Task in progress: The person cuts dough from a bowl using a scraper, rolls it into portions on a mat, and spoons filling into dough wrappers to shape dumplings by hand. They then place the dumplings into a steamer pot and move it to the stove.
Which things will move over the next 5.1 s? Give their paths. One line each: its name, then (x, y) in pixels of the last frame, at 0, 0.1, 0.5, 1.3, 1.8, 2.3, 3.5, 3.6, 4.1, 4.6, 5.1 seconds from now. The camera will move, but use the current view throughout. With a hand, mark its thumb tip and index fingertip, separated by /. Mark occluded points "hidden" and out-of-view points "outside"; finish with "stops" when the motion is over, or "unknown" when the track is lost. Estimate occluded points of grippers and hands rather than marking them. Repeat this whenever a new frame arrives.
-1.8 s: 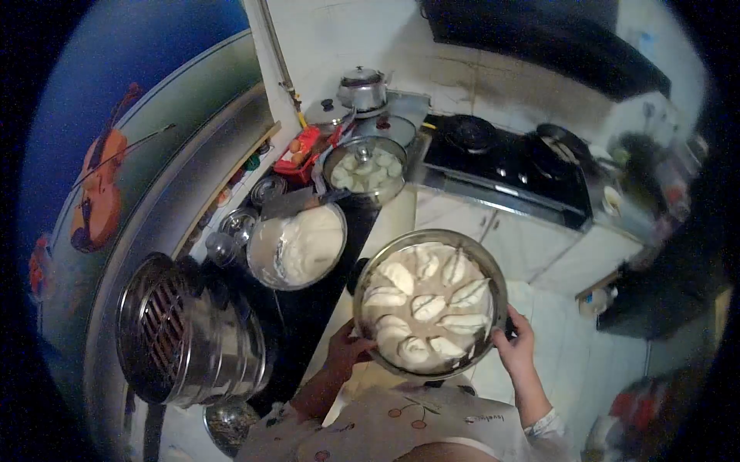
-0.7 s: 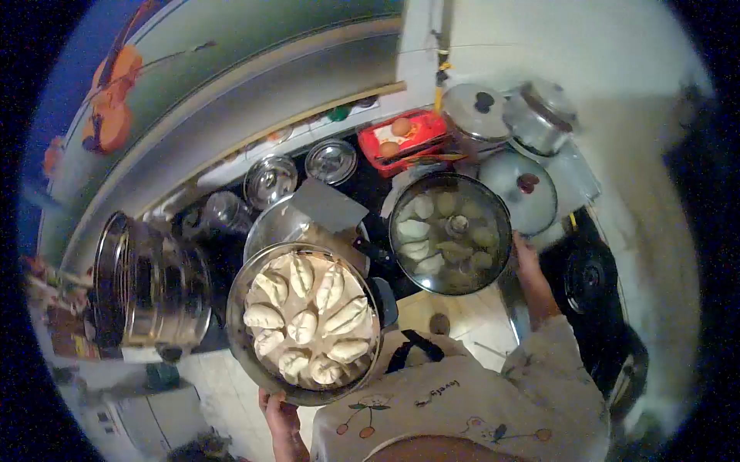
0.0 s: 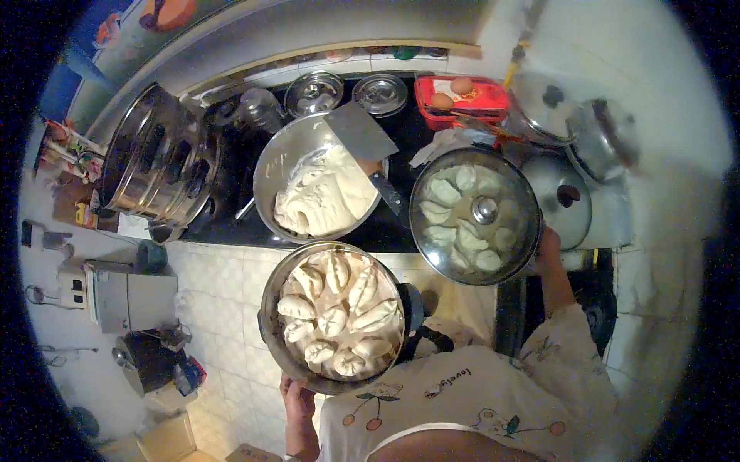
open steel steamer tray of dumplings: (334, 318) (334, 316) (346, 310) (402, 282) (405, 281) (408, 274) (390, 300) (379, 311) (379, 311) (379, 311) hidden
steamer tray of dumplings with glass lid: (475, 216) (477, 222) (512, 228) (554, 271) (563, 318) (555, 330) (546, 362) (545, 364) (542, 388) (543, 410) (371, 307)
left hand: (303, 383)/(301, 367) (301, 378)/(299, 363) (300, 361)/(298, 342) (342, 318)/(345, 305) (344, 313)/(345, 294) (336, 266)/(342, 269) (366, 359)/(328, 313) (392, 374)/(374, 324) (546, 298)/(524, 270) (552, 286)/(533, 253) (321, 195)/(325, 180)
right hand: (542, 221)/(534, 228) (547, 230)/(540, 236) (583, 246)/(576, 249) (619, 294)/(611, 291) (623, 351)/(602, 354) (608, 368)/(594, 361) (599, 399)/(581, 395) (600, 401)/(581, 396) (593, 406)/(584, 397) (594, 425)/(599, 410) (490, 357)/(486, 350)

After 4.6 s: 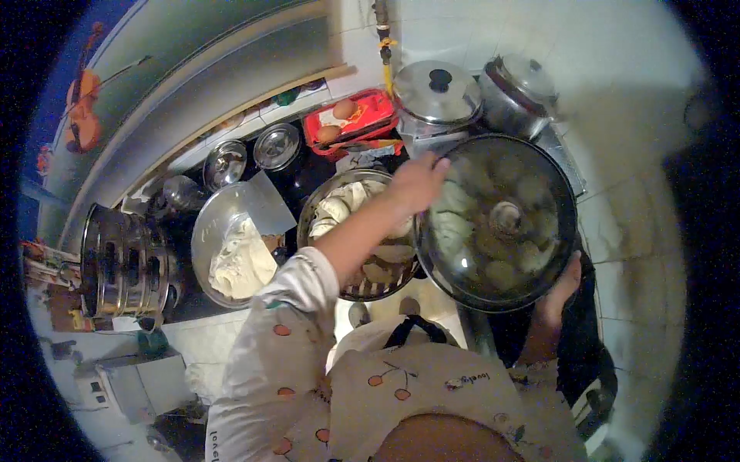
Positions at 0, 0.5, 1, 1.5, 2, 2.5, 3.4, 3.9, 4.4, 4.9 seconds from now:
steamer tray of dumplings with glass lid: (496, 223) (358, 232) (356, 233) (391, 215) (380, 214) (380, 217) (366, 223) (362, 221) (362, 221) (351, 221)
left hand: (445, 162)/(429, 161) (298, 176)/(290, 180) (299, 175)/(292, 175) (323, 173)/(314, 178) (316, 170)/(312, 177) (317, 175)/(313, 176) (307, 186)/(304, 183) (309, 244)/(304, 228) (315, 253)/(309, 237) (315, 261)/(306, 244)
right hand: (572, 255)/(567, 248) (454, 255)/(449, 256) (449, 250)/(443, 251) (485, 207)/(473, 207) (473, 214)/(458, 211) (462, 219)/(457, 215) (381, 208)/(391, 190) (356, 202)/(361, 194) (365, 200)/(368, 192) (364, 199)/(366, 192)

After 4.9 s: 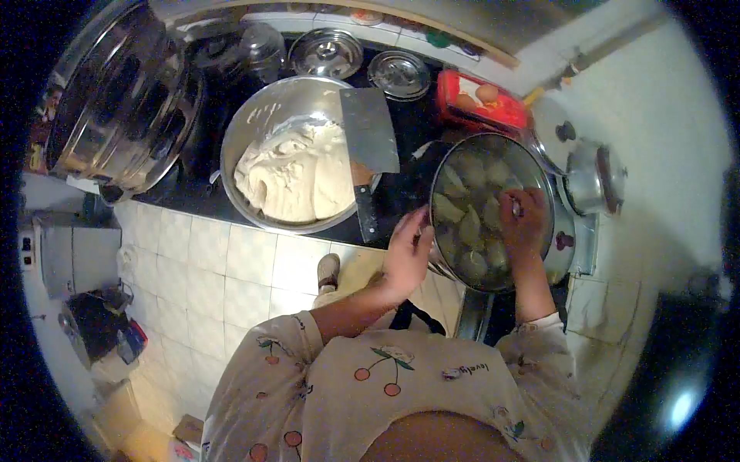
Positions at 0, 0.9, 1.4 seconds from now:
left hand: (429, 227)/(425, 205) (432, 251)/(417, 227) (419, 245)/(412, 224)
right hand: (506, 199)/(511, 194) (558, 217)/(539, 222) (546, 216)/(545, 215)

